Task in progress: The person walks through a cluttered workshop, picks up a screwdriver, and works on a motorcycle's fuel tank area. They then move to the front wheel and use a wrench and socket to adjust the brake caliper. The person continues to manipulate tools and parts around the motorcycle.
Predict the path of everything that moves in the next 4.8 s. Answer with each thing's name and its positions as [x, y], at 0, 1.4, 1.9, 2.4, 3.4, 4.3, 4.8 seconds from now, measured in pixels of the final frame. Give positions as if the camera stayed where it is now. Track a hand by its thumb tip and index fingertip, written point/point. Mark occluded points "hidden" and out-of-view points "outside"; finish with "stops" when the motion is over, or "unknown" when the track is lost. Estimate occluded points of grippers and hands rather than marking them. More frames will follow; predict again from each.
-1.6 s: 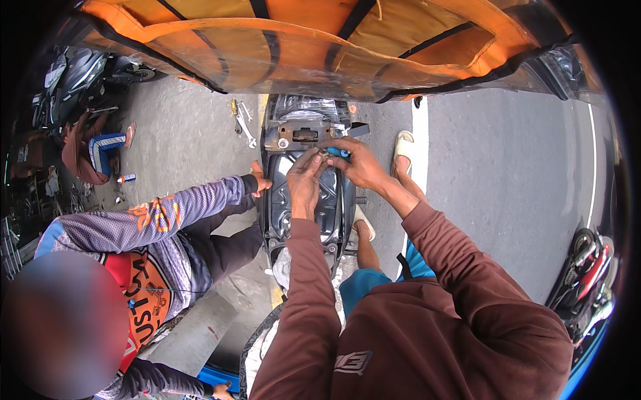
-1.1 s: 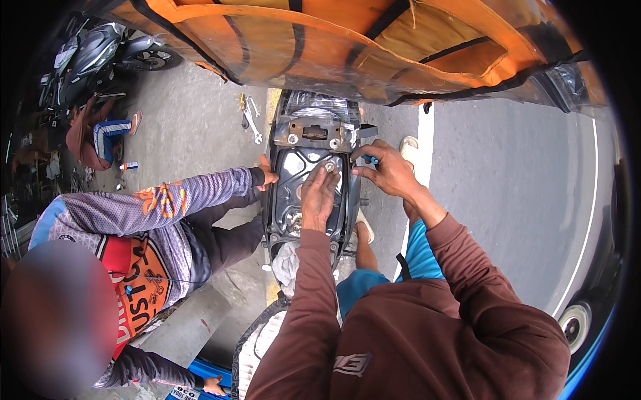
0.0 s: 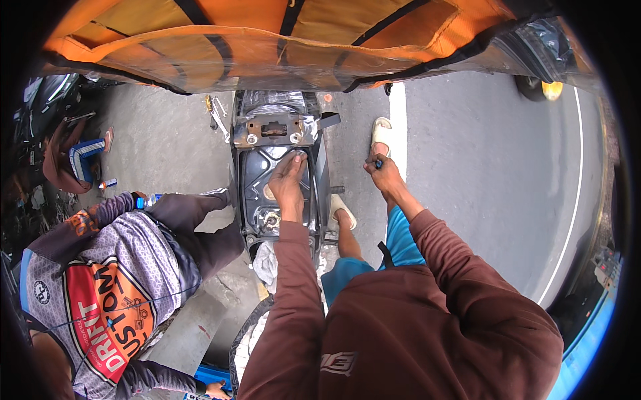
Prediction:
small blue Y-shaped socket wrench: [379, 163] [311, 137] [303, 133] [301, 140] stops
left hand: [298, 158]/[295, 154] [300, 142]/[292, 126] [299, 140]/[292, 127] [303, 142]/[295, 135] [307, 141]/[296, 133] [315, 146]/[296, 135] [314, 149]/[295, 137]
right hand: [365, 165]/[372, 162] [305, 142]/[305, 128] [298, 135]/[300, 127] [305, 139]/[305, 129] [308, 139]/[309, 127] stops

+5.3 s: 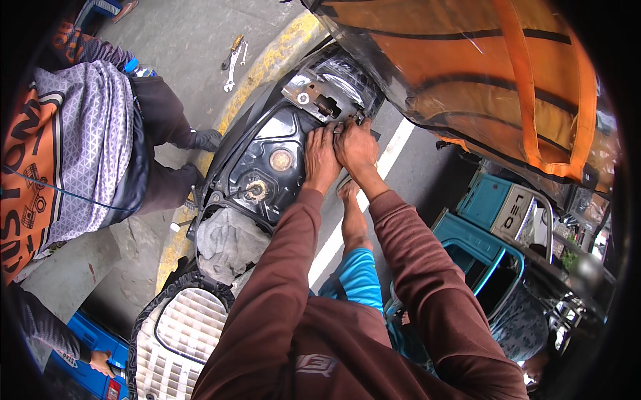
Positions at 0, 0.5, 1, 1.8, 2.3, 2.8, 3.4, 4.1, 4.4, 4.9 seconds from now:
small blue Y-shaped socket wrench: [340, 129] [359, 146] [378, 164] [422, 232] [452, 204] [470, 190] [492, 187] [501, 131] [519, 115] [510, 64]
left hand: [340, 145]/[334, 122] [339, 146]/[333, 122] [343, 142]/[332, 125] [306, 150]/[297, 141] [295, 227]/[282, 220] [381, 219]/[359, 212] [352, 215]/[331, 211] [393, 250]/[378, 251] [406, 244]/[393, 244] [476, 208]/[467, 210]
right hand: [341, 126]/[348, 126] [343, 132]/[347, 121] [362, 161]/[369, 160] [397, 231]/[401, 225] [429, 202]/[432, 200] [448, 183]/[454, 188] [472, 172]/[473, 182] [479, 134]/[476, 135] [497, 117]/[495, 119] [492, 67]/[488, 67]

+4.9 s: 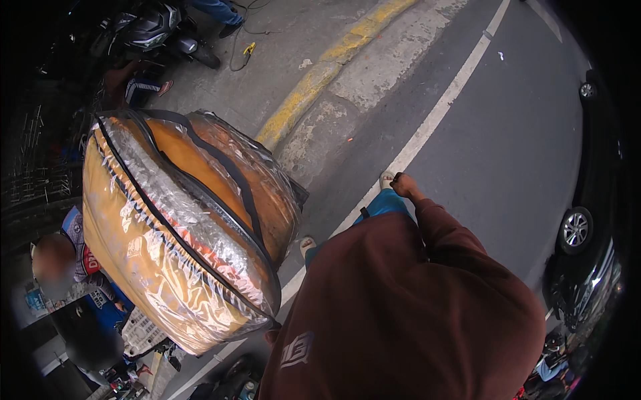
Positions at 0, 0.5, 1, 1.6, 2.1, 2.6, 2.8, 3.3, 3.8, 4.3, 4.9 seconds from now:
small blue Y-shaped socket wrench: [397, 179] [377, 122] [409, 56] [236, 22] [229, 94] [244, 139] stops
silver adjustable wrench: [223, 166] [223, 166] [223, 166] [223, 166] [223, 166] [223, 166] [223, 166] [227, 165] [221, 163] [245, 110] [316, 81]
ratchet with yellow and black handle: [226, 150] [226, 150] [226, 150] [226, 150] [226, 150] [226, 150] [226, 155] [231, 151] [224, 128] [213, 85] [244, 92]
left hand: [284, 309]/[284, 307] [358, 256]/[356, 255] [282, 155]/[273, 160] [280, 165]/[279, 175] [259, 118]/[261, 123] [238, 120]/[241, 122] [241, 118]/[243, 119] [229, 160]/[236, 164] [229, 156]/[233, 158] [258, 102]/[265, 103] [321, 79]/[327, 80]
right hand: [393, 178]/[396, 176] [376, 124]/[377, 121] [401, 56]/[406, 57] [230, 25]/[232, 24] [223, 99]/[222, 97] [235, 139]/[233, 144] [233, 149]/[226, 152] [234, 144]/[232, 144] [227, 122]/[226, 121] [215, 84]/[213, 84] [246, 84]/[242, 89]

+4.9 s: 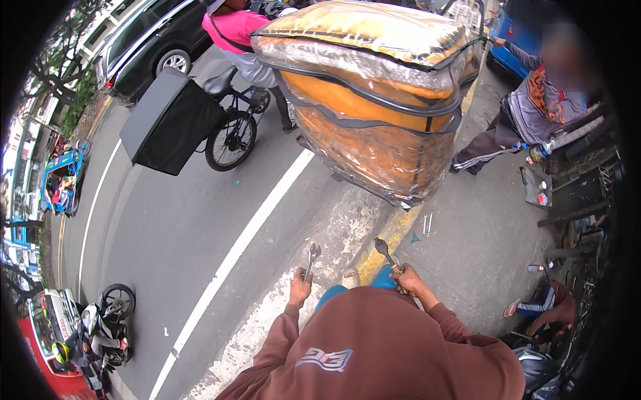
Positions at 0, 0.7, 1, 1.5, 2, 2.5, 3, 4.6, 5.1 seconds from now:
silver adjustable wrench: [309, 266] [272, 238] [265, 179] [263, 142] [263, 101] [305, 72] [337, 71] [379, 104] [385, 118]
ratchet with yellow and black handle: [395, 266] [341, 223] [330, 200] [299, 165] [291, 114] [310, 85] [337, 86] [374, 101] [362, 131]
left hand: [310, 273]/[305, 274] [278, 242]/[273, 241] [276, 185]/[266, 181] [276, 147]/[275, 154] [277, 104]/[277, 117] [322, 76]/[318, 87] [348, 82]/[343, 85] [372, 100]/[374, 104] [385, 120]/[388, 125]
right hand: [391, 273]/[397, 270] [345, 238]/[350, 227] [330, 211]/[339, 205] [294, 170]/[301, 168] [279, 121]/[294, 118] [298, 89]/[315, 85] [330, 83]/[331, 93] [375, 104]/[374, 106] [368, 133]/[365, 141]

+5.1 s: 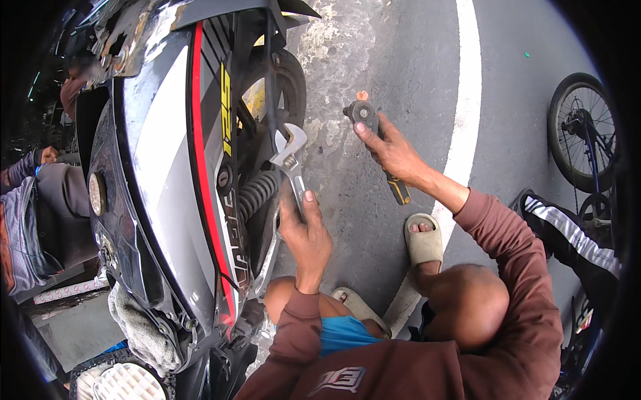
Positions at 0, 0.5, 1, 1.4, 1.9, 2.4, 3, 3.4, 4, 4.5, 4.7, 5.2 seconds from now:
silver adjustable wrench: [296, 180] [251, 148] [247, 142] [245, 135] [262, 159] [272, 182] [276, 179] [270, 172] [278, 163] [288, 170] [287, 167] [263, 165]
ratchet with yellow and black handle: [382, 152] [348, 115] [354, 125] [348, 138] [361, 181] [367, 203] [375, 219] [371, 211] [378, 183] [400, 209] [412, 219] [399, 236]
left hand: [303, 189]/[289, 175] [258, 155]/[248, 149] [250, 131]/[250, 134] [246, 122]/[246, 126] [278, 150]/[259, 146] [295, 178]/[268, 172] [300, 176]/[259, 165] [297, 172]/[255, 161] [299, 156]/[287, 157] [310, 146]/[303, 158] [298, 140]/[288, 138] [257, 128]/[245, 133]
right hand: [355, 128]/[363, 127] [334, 82]/[321, 93] [339, 87]/[322, 98] [328, 104]/[317, 109] [334, 161]/[345, 151] [345, 186]/[355, 180] [346, 209]/[358, 193] [347, 192]/[358, 183] [357, 160]/[364, 151] [385, 186]/[389, 178] [398, 195]/[403, 190] [385, 212]/[392, 211]

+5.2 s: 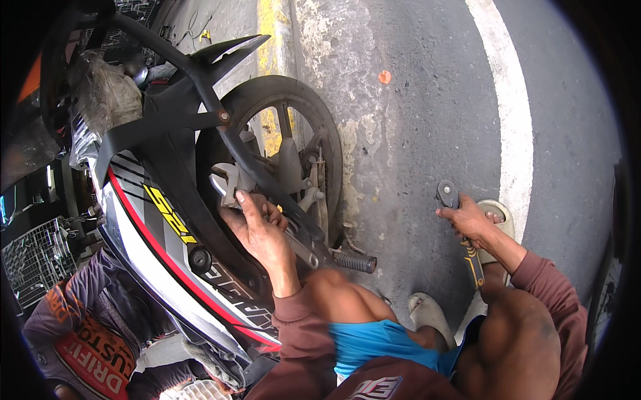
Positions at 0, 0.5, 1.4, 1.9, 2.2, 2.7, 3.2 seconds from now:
silver adjustable wrench: [262, 218] [262, 207] [276, 210] [359, 180] [411, 177] hidden hidden
ratchet with yellow and black handle: [462, 235] [470, 244] [462, 210] [461, 155] [518, 148] hidden hidden
left hand: [238, 191]/[239, 193] [237, 183]/[252, 192] [276, 193]/[274, 190] [372, 148]/[353, 141] [442, 122]/[412, 118] unknown
right hand: [439, 211]/[451, 204] [444, 220]/[454, 207] [437, 190]/[449, 175] [440, 112]/[452, 113] [493, 71]/[501, 81] unknown

